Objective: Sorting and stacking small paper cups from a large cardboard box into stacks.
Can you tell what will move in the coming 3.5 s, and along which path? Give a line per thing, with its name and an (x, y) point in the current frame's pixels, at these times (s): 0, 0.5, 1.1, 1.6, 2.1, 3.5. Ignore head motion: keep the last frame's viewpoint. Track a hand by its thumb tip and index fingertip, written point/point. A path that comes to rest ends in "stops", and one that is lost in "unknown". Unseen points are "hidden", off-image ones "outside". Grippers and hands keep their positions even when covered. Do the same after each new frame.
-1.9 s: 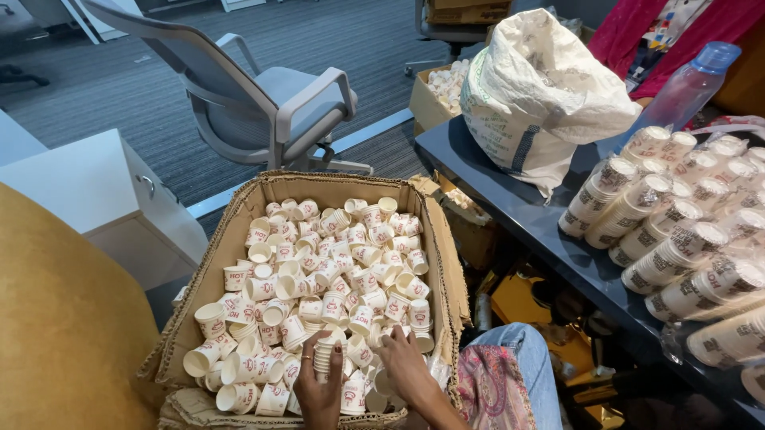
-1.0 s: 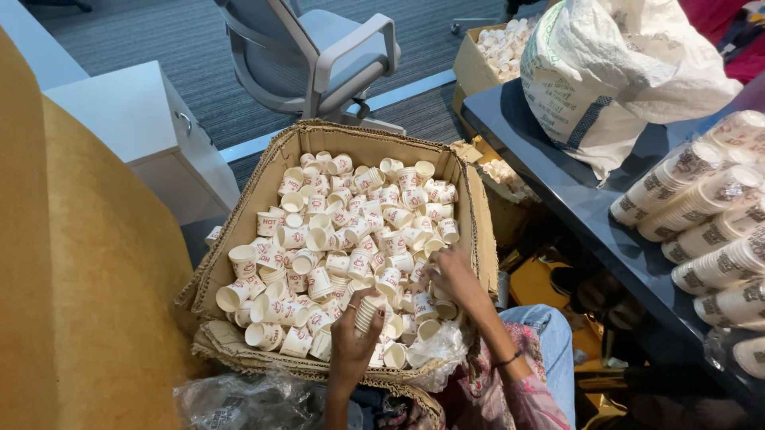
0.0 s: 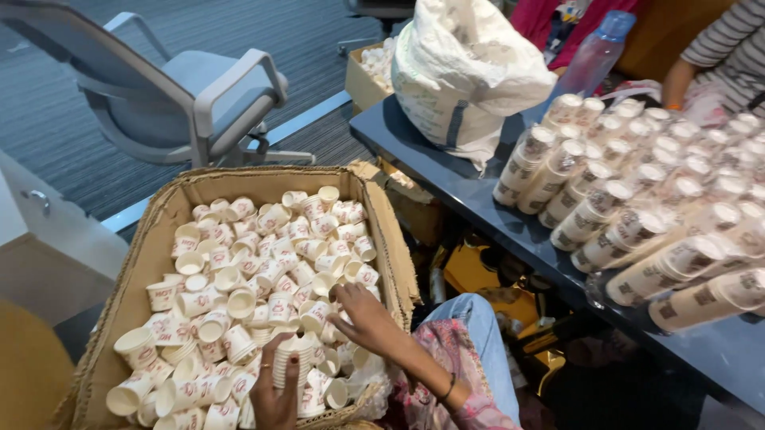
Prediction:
stack of nested paper cups: (290, 362) (295, 361) (307, 373) (303, 364) (305, 365) (290, 365)
left hand: (298, 357)/(292, 337) (301, 355)/(288, 328) (320, 370)/(283, 323) (314, 365)/(299, 333) (317, 364)/(300, 333) (304, 361)/(286, 337)
right hand: (328, 327)/(335, 302) (324, 337)/(335, 305) (302, 347)/(312, 340) (362, 314)/(360, 305) (342, 314)/(343, 296) (350, 377)/(355, 355)

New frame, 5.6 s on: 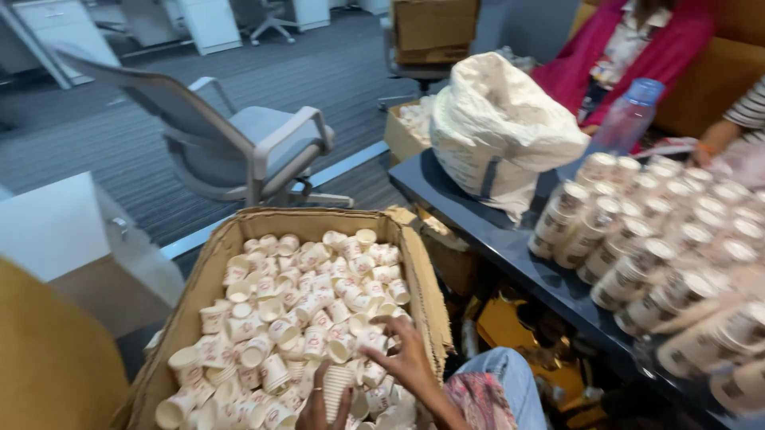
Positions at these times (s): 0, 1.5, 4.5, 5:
right hand: (360, 359)/(370, 332) (360, 346)/(364, 348) unknown

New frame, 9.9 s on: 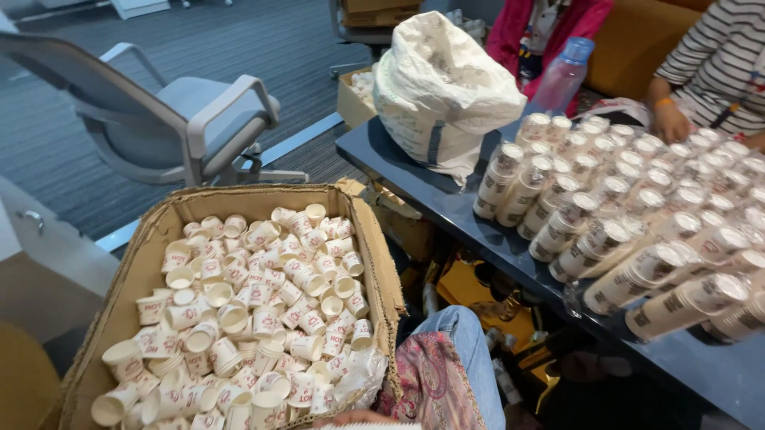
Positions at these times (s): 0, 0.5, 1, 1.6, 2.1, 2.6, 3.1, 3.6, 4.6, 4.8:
stack of nested paper cups: hidden hidden hidden (377, 400) (374, 403) (360, 408) (359, 389) (370, 390) (338, 412) (331, 416)
clear printed plastic sleeve: hidden hidden (251, 303) (287, 330) (271, 333) (283, 326) (278, 326) (289, 326) (279, 316) (279, 317)

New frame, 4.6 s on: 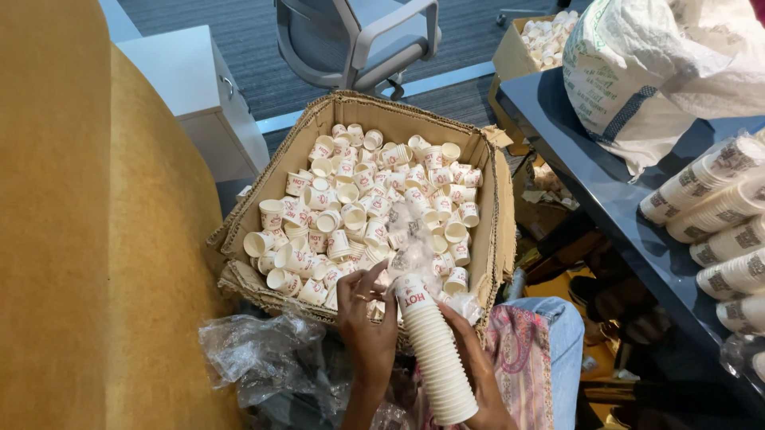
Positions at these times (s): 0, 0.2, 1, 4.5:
stack of nested paper cups: (435, 350) (429, 350) (449, 295) hidden
clear printed plastic sleeve: (410, 242) (412, 242) (445, 287) hidden
left hand: (392, 290)/(387, 264) (391, 286)/(384, 277) (437, 368)/(439, 356) unknown
right hand: (426, 380)/(442, 307) (420, 383)/(443, 311) (453, 329)/(486, 318) (438, 181)/(447, 160)

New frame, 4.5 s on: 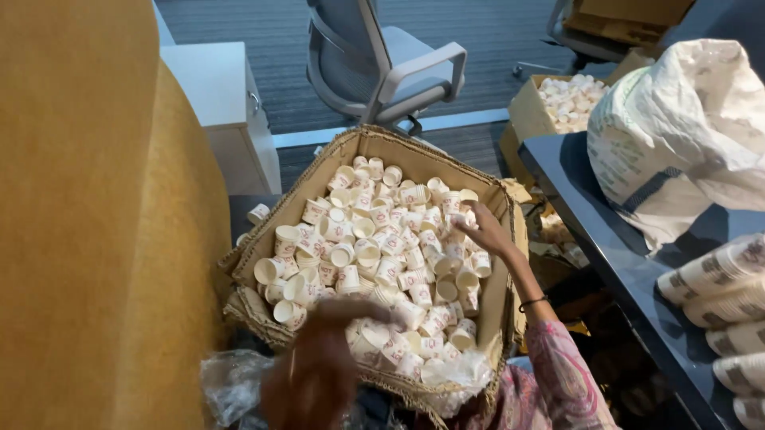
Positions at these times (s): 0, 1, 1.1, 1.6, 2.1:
small white paper cup with red print: hidden hidden hidden (473, 313) (407, 300)
right hand: (450, 228)/(459, 207) (425, 290)/(421, 259) (435, 299)/(430, 265) (459, 326)/(472, 300) (424, 339)/(449, 301)

